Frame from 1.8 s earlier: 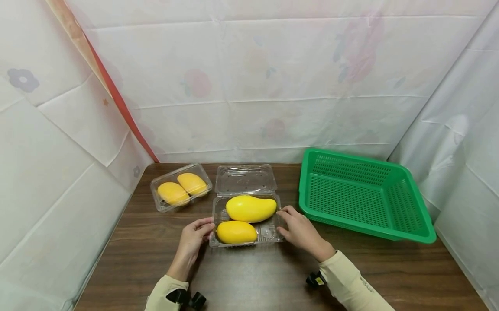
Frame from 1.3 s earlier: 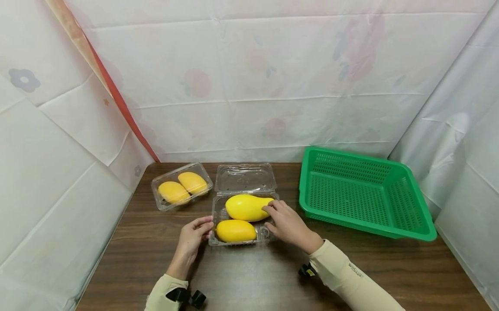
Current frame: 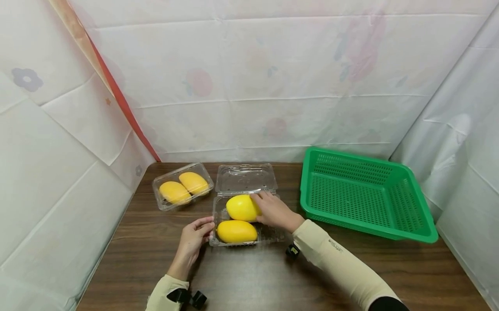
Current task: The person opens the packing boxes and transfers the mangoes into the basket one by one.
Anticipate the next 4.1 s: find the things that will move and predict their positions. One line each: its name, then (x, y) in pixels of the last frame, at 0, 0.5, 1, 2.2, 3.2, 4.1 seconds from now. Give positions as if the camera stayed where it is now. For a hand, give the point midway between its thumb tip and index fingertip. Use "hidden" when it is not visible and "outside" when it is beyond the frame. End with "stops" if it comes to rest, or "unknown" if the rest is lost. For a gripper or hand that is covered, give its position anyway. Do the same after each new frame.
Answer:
large yellow mango: (249, 208) (248, 208) (247, 208) (243, 205) (250, 179) (264, 169)
right hand: (245, 208) (242, 209) (240, 210) (237, 206) (246, 180) (260, 168)

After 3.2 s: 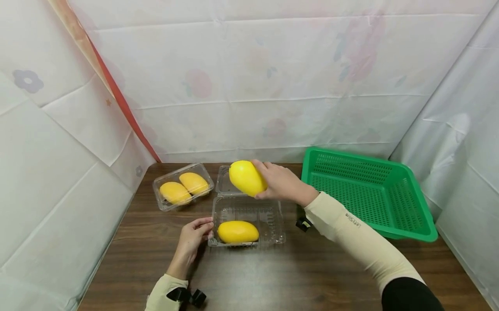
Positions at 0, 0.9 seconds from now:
large yellow mango: (249, 179) (263, 168)
right hand: (246, 180) (259, 168)

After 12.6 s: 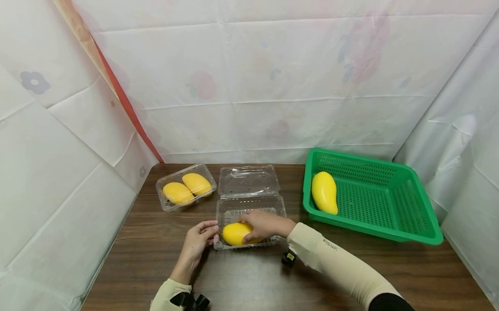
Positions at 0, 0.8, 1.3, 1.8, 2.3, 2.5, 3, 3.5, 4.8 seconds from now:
small orange-yellow mango: (242, 233) (242, 233) (243, 233) (246, 233) (248, 233) (248, 233) (249, 232) (249, 230) (254, 219)
right hand: (232, 234) (230, 235) (230, 235) (233, 234) (234, 235) (235, 234) (235, 233) (237, 230) (243, 219)

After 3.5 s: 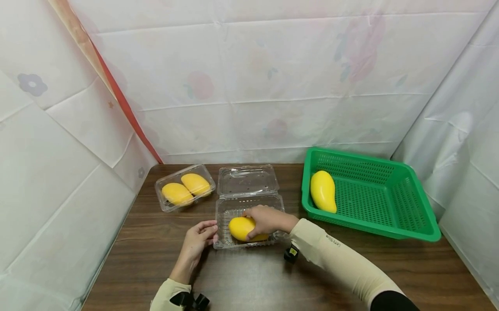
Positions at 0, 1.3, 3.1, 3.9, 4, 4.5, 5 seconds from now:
small orange-yellow mango: (249, 230) (253, 219) (271, 198) (284, 190) (286, 190) (299, 185) (308, 183)
right hand: (236, 230) (242, 218) (261, 197) (274, 191) (276, 190) (289, 184) (299, 181)

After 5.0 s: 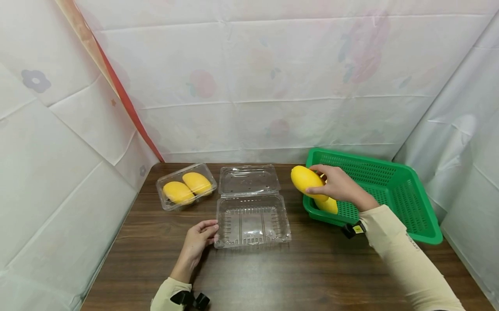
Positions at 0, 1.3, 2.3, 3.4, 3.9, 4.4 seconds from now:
small orange-yellow mango: (310, 183) (333, 176) (346, 174) (351, 185) stops
right hand: (301, 181) (325, 173) (339, 171) (342, 181) (340, 182) (338, 183)

